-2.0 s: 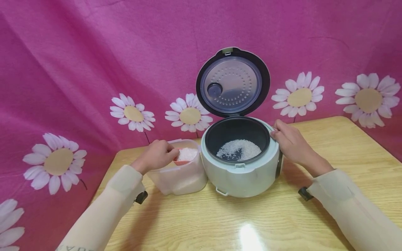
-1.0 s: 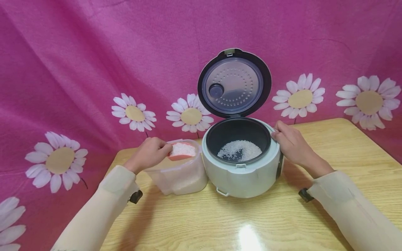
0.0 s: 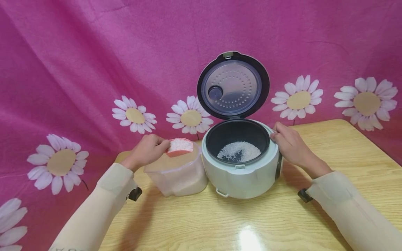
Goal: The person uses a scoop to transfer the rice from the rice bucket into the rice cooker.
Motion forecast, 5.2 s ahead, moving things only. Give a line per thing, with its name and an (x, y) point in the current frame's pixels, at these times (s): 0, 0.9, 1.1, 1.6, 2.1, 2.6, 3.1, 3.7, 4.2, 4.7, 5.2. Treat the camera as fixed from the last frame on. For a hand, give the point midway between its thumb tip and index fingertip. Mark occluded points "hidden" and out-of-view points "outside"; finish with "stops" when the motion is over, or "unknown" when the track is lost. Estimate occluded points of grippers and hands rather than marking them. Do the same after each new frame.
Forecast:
pink plastic rice scoop: (179, 146) (195, 137) (199, 138) (205, 137) (207, 136) (206, 134) (208, 135) (208, 134) (199, 132) (186, 136) (176, 147)
left hand: (168, 148) (184, 137) (187, 138) (193, 135) (196, 132) (196, 131) (198, 128) (198, 127) (189, 127) (175, 130) (166, 142)

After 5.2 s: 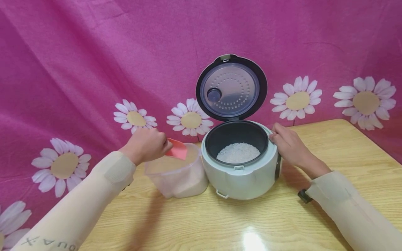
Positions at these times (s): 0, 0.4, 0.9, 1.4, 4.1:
pink plastic rice scoop: (177, 149) (174, 157) (173, 164) (173, 165) (170, 176)
left hand: (167, 144) (166, 152) (167, 159) (170, 161) (18, 202)

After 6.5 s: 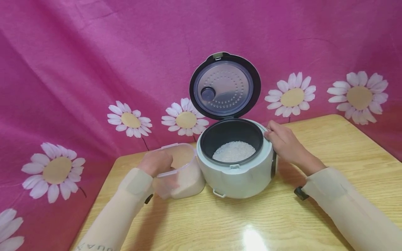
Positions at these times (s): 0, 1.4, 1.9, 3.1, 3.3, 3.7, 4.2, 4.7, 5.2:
pink plastic rice scoop: (168, 177) (181, 167) (182, 166) (183, 163) stops
left hand: (175, 169) (182, 163) (182, 164) (179, 161) (177, 160) stops

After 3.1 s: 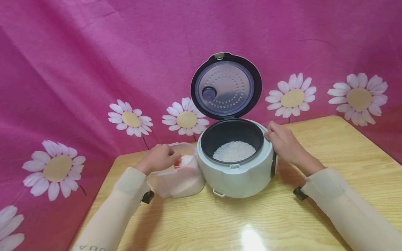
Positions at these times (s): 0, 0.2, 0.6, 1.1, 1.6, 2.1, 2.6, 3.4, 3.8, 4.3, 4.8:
pink plastic rice scoop: (183, 162) (182, 162) (182, 162) (182, 161) (182, 160) (182, 161) (182, 160) (182, 159) (180, 156) (178, 154) (172, 151)
left hand: (180, 160) (177, 159) (176, 159) (176, 158) (177, 159) (176, 158) (176, 157) (176, 157) (173, 156) (168, 153) (161, 150)

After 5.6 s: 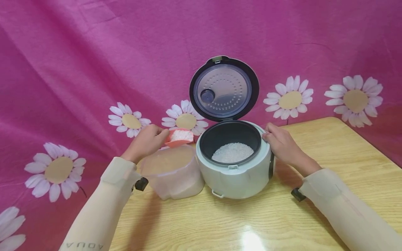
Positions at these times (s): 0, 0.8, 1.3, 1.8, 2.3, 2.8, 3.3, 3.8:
pink plastic rice scoop: (179, 138) (192, 135) (196, 136) (199, 136) (199, 134) (199, 132) (191, 132) (184, 134)
left hand: (167, 138) (182, 134) (187, 133) (188, 130) (190, 127) (190, 127) (180, 127) (173, 130)

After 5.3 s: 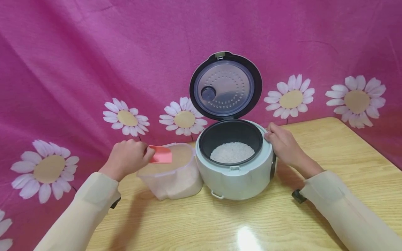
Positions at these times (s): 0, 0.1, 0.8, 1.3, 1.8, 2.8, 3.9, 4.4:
pink plastic rice scoop: (160, 155) (160, 156) (165, 162) (171, 165) (167, 170) (166, 175) (180, 166) (181, 167)
left hand: (149, 153) (150, 154) (158, 157) (166, 161) (167, 165) (168, 171) (178, 163) (177, 166)

